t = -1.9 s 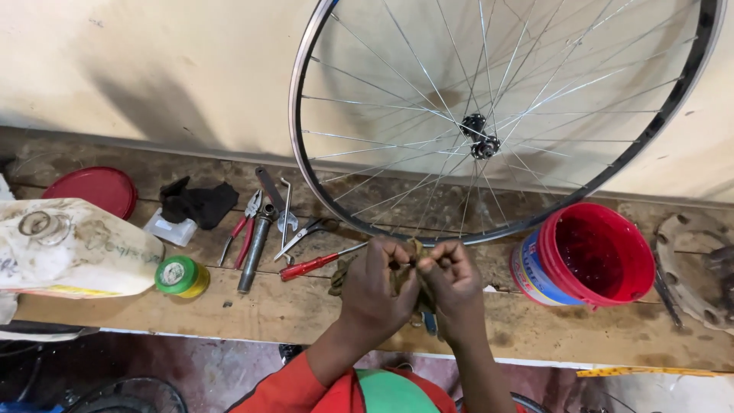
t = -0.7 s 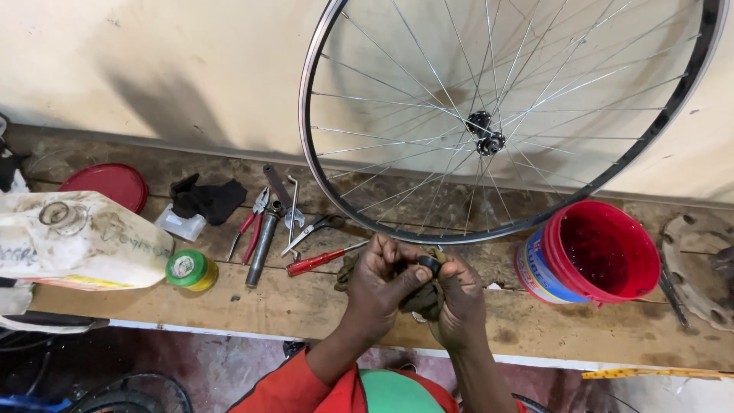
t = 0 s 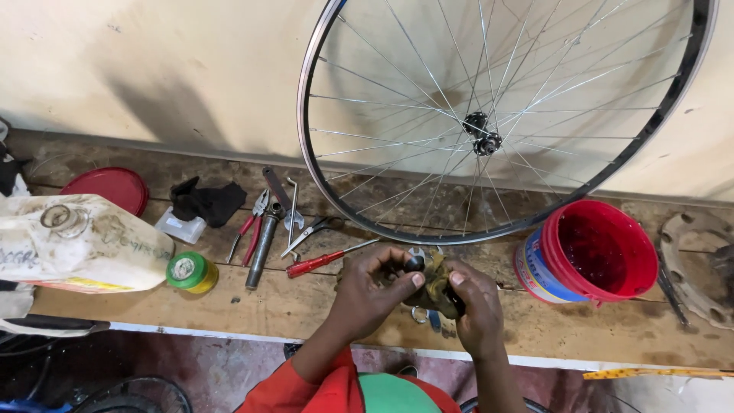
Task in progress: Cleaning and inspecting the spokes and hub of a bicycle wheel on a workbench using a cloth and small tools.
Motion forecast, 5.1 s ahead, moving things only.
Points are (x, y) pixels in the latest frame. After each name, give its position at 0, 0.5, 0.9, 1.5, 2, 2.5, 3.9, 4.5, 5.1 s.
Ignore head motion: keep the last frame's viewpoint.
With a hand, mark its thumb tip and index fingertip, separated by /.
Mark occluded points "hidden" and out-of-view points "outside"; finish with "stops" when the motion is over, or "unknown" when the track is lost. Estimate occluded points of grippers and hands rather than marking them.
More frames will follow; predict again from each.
olive cleaning cloth: (436, 285) (428, 262) (410, 277) (414, 278) (417, 294) (436, 285) (439, 280) (432, 275) (437, 259)
small black hub cap: (414, 263) (397, 271) (401, 269) (406, 264) (411, 260) (420, 269) (425, 260) (428, 251) (425, 250)
left hand: (421, 275)/(414, 272) (415, 277)/(412, 270) (412, 273)/(401, 281) (417, 276)/(416, 272) (404, 265)/(411, 266) (412, 271)/(418, 269) (420, 265)/(422, 267) (419, 258)/(427, 267) (441, 283)/(434, 286)
right hand: (453, 275)/(434, 285) (429, 268)/(422, 261) (413, 273)/(416, 281) (423, 270)/(426, 272) (419, 268)/(407, 253) (435, 261)/(426, 263) (442, 271)/(445, 266) (431, 263)/(438, 258) (436, 251)/(433, 253)

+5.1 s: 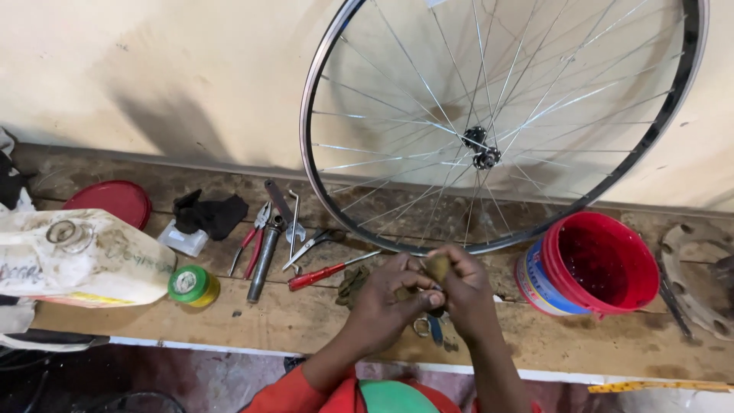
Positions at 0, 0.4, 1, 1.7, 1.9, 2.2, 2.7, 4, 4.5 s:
small black hub cap: (424, 263) (422, 262) (460, 241) (489, 155) (487, 156) (489, 153) (486, 158) stops
left hand: (440, 296)/(434, 299) (415, 265)/(422, 268) (423, 257)/(415, 237) (486, 166)/(479, 151) (483, 167)/(464, 154) (484, 160)/(453, 149) (490, 160)/(471, 156) (477, 169)/(467, 159) (481, 169)/(470, 161)
right hand: (436, 264)/(432, 266) (451, 272)/(454, 242) (465, 247)/(462, 235) (497, 158)/(498, 155) (494, 158)/(493, 158) (496, 155)/(495, 160) (489, 164)/(489, 168) (491, 169)/(496, 171) (495, 172)/(501, 168)

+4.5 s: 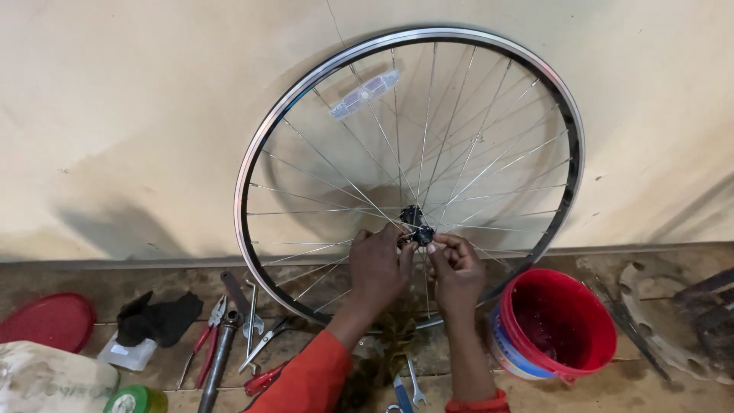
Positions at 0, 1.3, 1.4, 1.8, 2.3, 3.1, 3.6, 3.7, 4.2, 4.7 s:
dark greasy rag: (362, 380) (362, 380) (362, 380) (354, 382) (314, 381) (318, 392) (327, 394) (331, 383) stops
red-handled screwdriver: (268, 377) (268, 377) (268, 377) (268, 377) (268, 377) (268, 377) (266, 381) (264, 382) (318, 360) (402, 283)
left hand: (417, 245)/(406, 237) (406, 255)/(386, 236) (392, 269)/(375, 255) (353, 387)/(353, 381) (334, 411)/(334, 406) (307, 376)/(303, 365) (290, 370)/(285, 365) (281, 373)/(276, 367) (341, 362)/(341, 358) (376, 290)/(372, 275)
right hand: (433, 245)/(438, 240) (426, 269)/(431, 276) (420, 289)/(426, 295) (396, 358)/(395, 358) (331, 386)/(330, 369) (321, 374)/(336, 377) (340, 373)/(339, 363) (345, 369)/(341, 363) (349, 361)/(337, 349) (430, 321)/(422, 313)

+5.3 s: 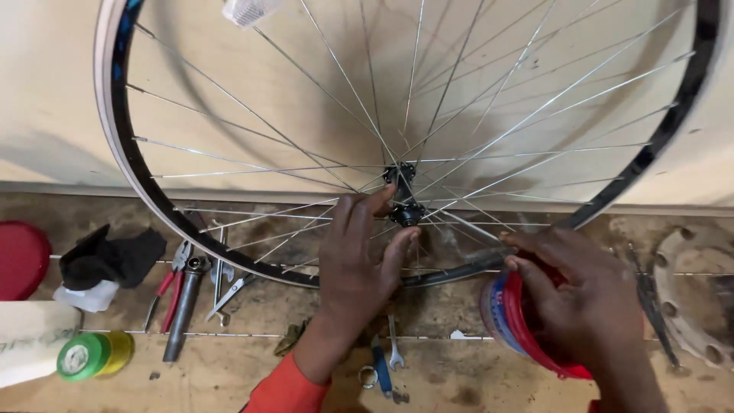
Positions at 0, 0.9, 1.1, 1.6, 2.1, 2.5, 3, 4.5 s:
red-handled screwdriver: (510, 247) (484, 203) (478, 195) (464, 188) (474, 196) (451, 289) (485, 320) (446, 334)
left hand: (413, 228)/(388, 190) (408, 228)/(387, 220) (407, 227)/(387, 220) (403, 224)/(386, 221) (405, 231)/(382, 224) (406, 229)/(405, 212) (415, 222)/(404, 211) (385, 256)/(373, 250)
right hand: (513, 260)/(504, 237) (508, 234)/(488, 221) (500, 225)/(484, 217) (492, 222)/(474, 209) (525, 225)/(507, 211) (467, 319)/(465, 302) (484, 337)/(479, 321) (459, 334)/(452, 322)

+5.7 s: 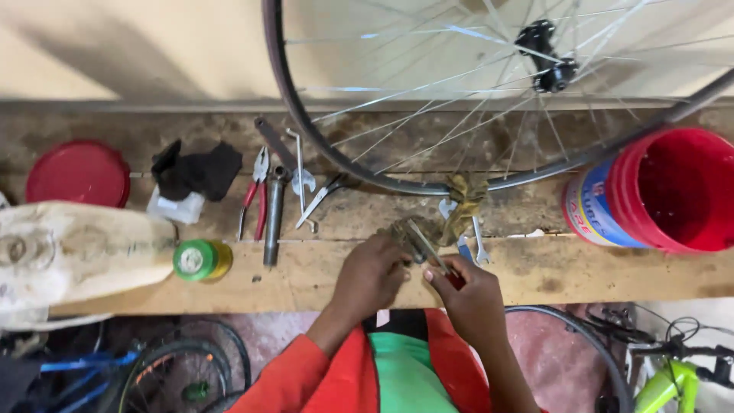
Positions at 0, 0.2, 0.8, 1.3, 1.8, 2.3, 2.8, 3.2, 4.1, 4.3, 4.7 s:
olive cleaning cloth: (462, 201) (462, 201) (462, 201) (467, 195) (449, 231) (539, 174) (517, 77) (553, 75) (433, 220) (409, 236) (409, 236)
red-handled screwdriver: (438, 259) (465, 268) (508, 263) (461, 243) (513, 245) (660, 196) (528, 112) (586, 95) (469, 200) (467, 209) (467, 216)
small black hub cap: hidden (421, 259) (403, 242) (414, 220) (428, 191) (447, 149) hidden hidden (427, 160) (421, 188) (449, 204)
left hand: (405, 273)/(408, 256) (414, 268)/(422, 249) (396, 230)/(402, 227) (409, 248)/(406, 253) (440, 242)/(455, 220) (480, 153)/(479, 120) (488, 100)/(493, 90) (485, 102)/(498, 86) (445, 146)/(459, 135) (425, 169)/(437, 156) (444, 175)/(475, 168)
right hand: (430, 273)/(432, 273) (456, 278)/(455, 278) (479, 264)/(477, 262) (451, 236)/(456, 231) (479, 242)/(484, 241) (605, 159)/(604, 163) (545, 85)/(558, 73) (593, 83)/(601, 76) (445, 211)/(450, 208) (448, 216)/(448, 218) (446, 217)/(448, 200)

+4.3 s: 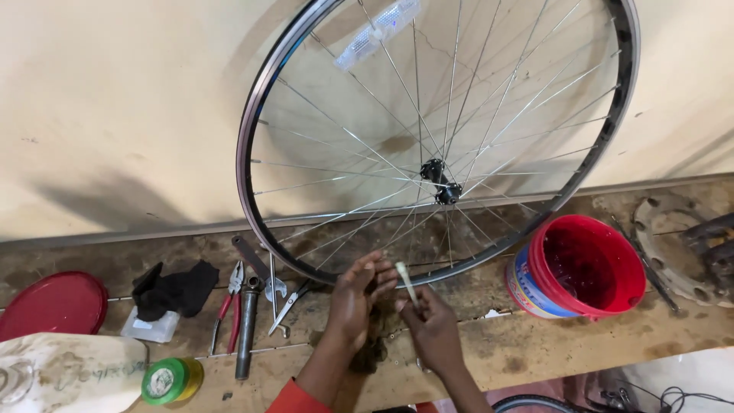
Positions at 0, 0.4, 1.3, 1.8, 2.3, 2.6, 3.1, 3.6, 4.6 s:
bicycle wheel: (440, 182) (440, 182) (444, 184) (420, 193) (383, 241) (373, 264) (388, 296) (409, 303) (429, 260)
red-handled screwdriver: (413, 296) (410, 301) (536, 279) (531, 292) (543, 337) (557, 384) outside outside (494, 333)
small black hub cap: (370, 282) (393, 292) (512, 258) (514, 268) (541, 309) (567, 352) outside outside (468, 302)
left hand: (371, 265)/(381, 254) (382, 269)/(409, 261) (470, 218)/(454, 170) (438, 224)/(436, 196) (407, 265)/(385, 253) (400, 299)/(367, 273) (407, 369)/(386, 287) (433, 344)/(368, 305) (421, 266)/(414, 227)
right hand: (398, 304)/(399, 306) (393, 305)/(394, 290) (513, 260)/(506, 245) (517, 271)/(502, 258) (538, 313)/(538, 297) (562, 358)/(561, 341) outside/(547, 412) outside (470, 310)/(461, 289)

